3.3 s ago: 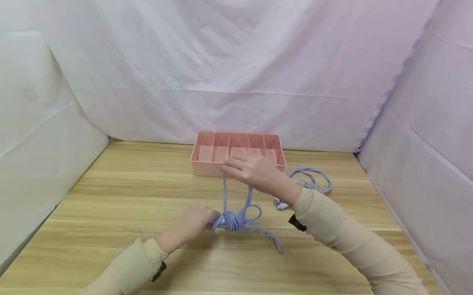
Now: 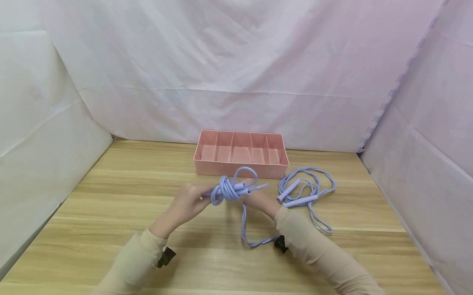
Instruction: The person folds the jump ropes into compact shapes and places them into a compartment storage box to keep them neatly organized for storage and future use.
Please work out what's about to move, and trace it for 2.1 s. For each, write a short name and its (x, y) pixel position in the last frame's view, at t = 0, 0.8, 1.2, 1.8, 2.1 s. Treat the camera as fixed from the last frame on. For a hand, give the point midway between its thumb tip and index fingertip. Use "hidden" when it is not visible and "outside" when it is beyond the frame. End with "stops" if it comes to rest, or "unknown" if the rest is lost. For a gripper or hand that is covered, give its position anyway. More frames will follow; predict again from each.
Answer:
light blue jump rope: (228, 189) (196, 160) (188, 161) (186, 166) (205, 183)
left hand: (218, 194) (189, 171) (178, 174) (176, 182) (188, 195)
right hand: (232, 192) (220, 209) (226, 217) (234, 215) (231, 195)

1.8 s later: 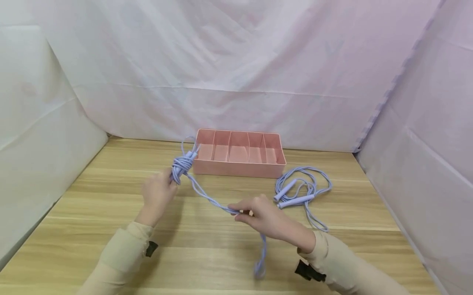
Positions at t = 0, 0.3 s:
light blue jump rope: (183, 166) (202, 182)
left hand: (172, 181) (185, 195)
right hand: (231, 215) (228, 194)

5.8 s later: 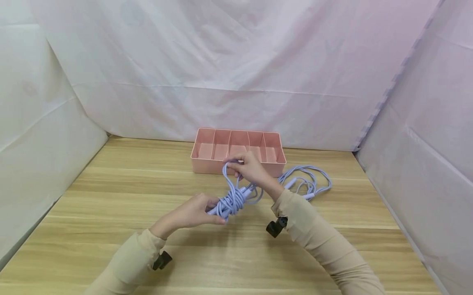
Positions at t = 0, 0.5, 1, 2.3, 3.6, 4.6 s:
light blue jump rope: (234, 201) (236, 209) (227, 188) (209, 176) (225, 200) (222, 200)
left hand: (225, 221) (224, 225) (221, 204) (204, 192) (209, 209) (210, 208)
right hand: (226, 164) (227, 180) unknown

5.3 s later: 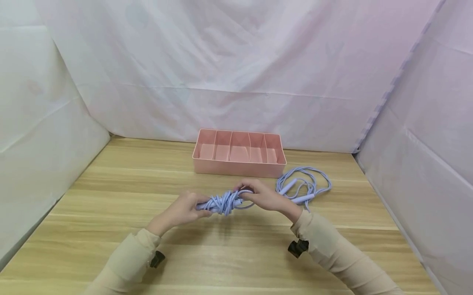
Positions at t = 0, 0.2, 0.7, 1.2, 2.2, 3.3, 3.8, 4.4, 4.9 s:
light blue jump rope: (225, 202) (226, 202) (227, 201) (226, 198) (223, 190) (229, 203) (225, 197) (216, 171) (217, 161)
left hand: (212, 213) (211, 216) (213, 213) (213, 212) (212, 204) (216, 216) (216, 209) (210, 187) (213, 176)
right hand: (237, 194) (237, 191) (238, 191) (240, 186) (235, 182) (239, 188) (238, 182) (230, 165) (221, 169)

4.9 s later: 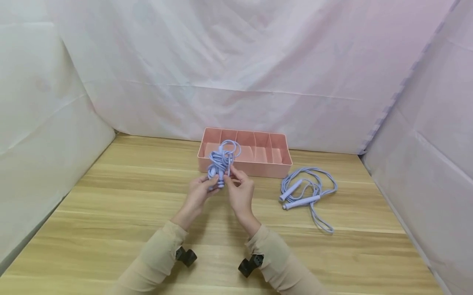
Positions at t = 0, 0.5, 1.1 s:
light blue jump rope: (222, 161) (238, 149) (246, 141)
left hand: (218, 176) (233, 165) (247, 154)
right hand: (227, 170) (236, 166) (249, 151)

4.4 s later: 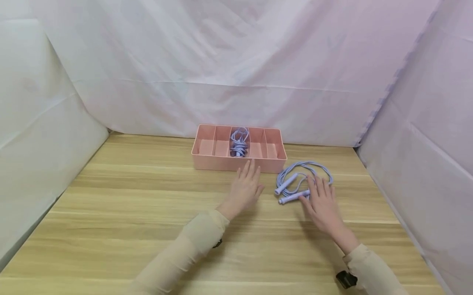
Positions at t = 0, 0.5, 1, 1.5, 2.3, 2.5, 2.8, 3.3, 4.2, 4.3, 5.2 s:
light blue jump rope: (303, 183) (303, 183) (303, 183) (303, 183) (306, 182) (306, 182) (306, 182) (305, 181) (305, 181) (305, 181) (291, 185)

